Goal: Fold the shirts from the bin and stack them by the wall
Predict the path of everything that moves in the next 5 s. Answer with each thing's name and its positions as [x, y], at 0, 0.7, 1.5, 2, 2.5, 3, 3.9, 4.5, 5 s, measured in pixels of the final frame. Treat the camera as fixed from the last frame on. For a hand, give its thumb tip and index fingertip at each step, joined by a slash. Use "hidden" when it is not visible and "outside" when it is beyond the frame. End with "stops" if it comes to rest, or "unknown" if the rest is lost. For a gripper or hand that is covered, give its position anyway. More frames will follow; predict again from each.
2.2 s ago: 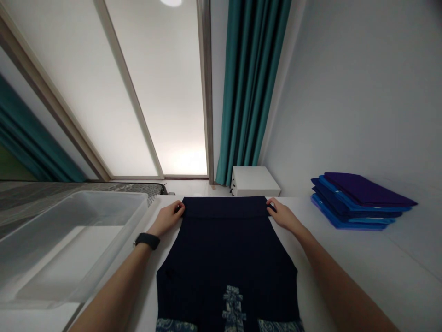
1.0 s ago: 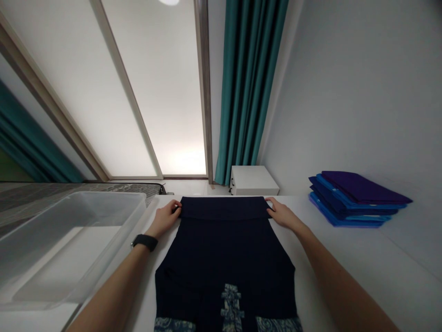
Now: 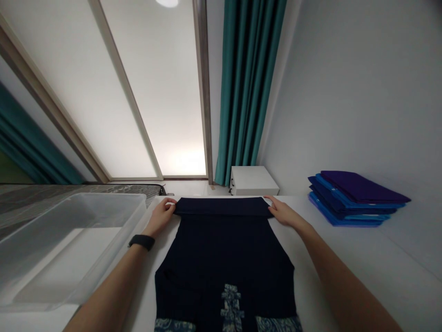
left hand: [176, 205]/[177, 204] [175, 211]/[177, 208] [173, 214]/[176, 211] [187, 218]/[191, 208] [178, 207]/[179, 204] stops
right hand: [269, 207]/[263, 198] [270, 210]/[261, 199] [268, 206]/[262, 199] [251, 215]/[248, 204] [273, 203]/[270, 202] [271, 204]/[270, 205] [267, 203]/[267, 202] [267, 206]/[265, 202] [271, 204]/[268, 203]

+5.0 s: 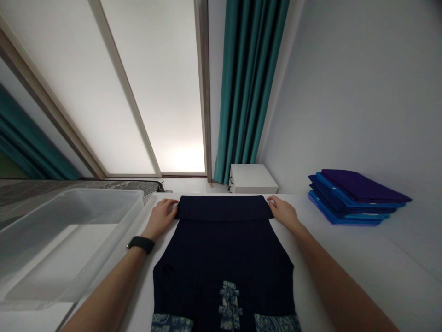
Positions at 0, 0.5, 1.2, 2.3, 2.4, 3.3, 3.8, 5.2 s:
navy shirt with paisley trim: [224, 268] [225, 268] [224, 269] [225, 268] [225, 268] [227, 258] [228, 270] [229, 292]
left hand: [177, 206]/[179, 203] [178, 199]/[181, 197] [185, 196]/[185, 196] [186, 197]/[187, 197] [186, 197]/[186, 197] [183, 185]/[184, 184] [176, 194]/[178, 193] [167, 249]/[174, 248]
right hand: [271, 202]/[268, 200] [272, 201]/[268, 201] [272, 201]/[268, 199] [261, 195]/[260, 195] [261, 196]/[259, 194] [267, 187]/[264, 185] [275, 195]/[272, 192] [281, 241]/[275, 230]

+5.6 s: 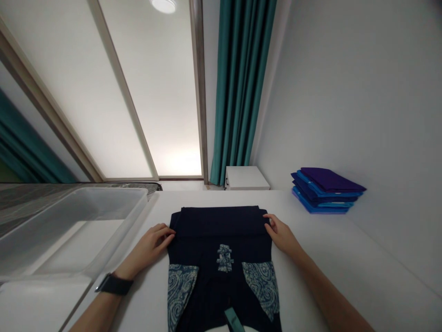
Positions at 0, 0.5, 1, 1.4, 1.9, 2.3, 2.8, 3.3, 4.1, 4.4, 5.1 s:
left hand: [174, 235]/[176, 237] [175, 236]/[175, 238] [172, 233]/[174, 235] [171, 233]/[174, 236] [167, 230]/[172, 229] [172, 213]/[176, 213] [177, 213]/[177, 215] [175, 213]/[178, 213] stops
right hand: [267, 224]/[263, 217] [267, 226]/[263, 216] [267, 222]/[263, 217] [204, 236]/[199, 234] [183, 243]/[176, 237] [182, 245]/[175, 238] [184, 225]/[181, 212] [177, 228]/[177, 214] [176, 232]/[175, 232] [173, 236]/[171, 233] [178, 231]/[174, 230]

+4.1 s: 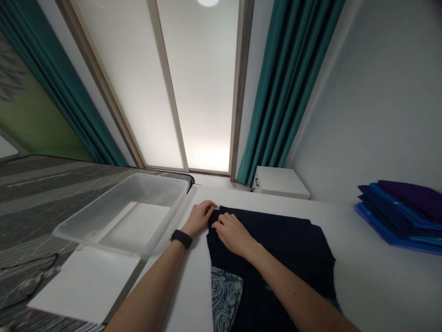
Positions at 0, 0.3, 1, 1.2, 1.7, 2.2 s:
left hand: [213, 208]/[217, 209] [212, 208]/[216, 209] [211, 207]/[216, 209] [214, 207]/[216, 206] [232, 226]/[233, 211] [232, 225]/[233, 210]
right hand: [217, 230]/[215, 230] [214, 234]/[212, 230] [219, 230]/[215, 228] [230, 220]/[226, 210] [242, 211]/[244, 201] [252, 223]/[253, 209]

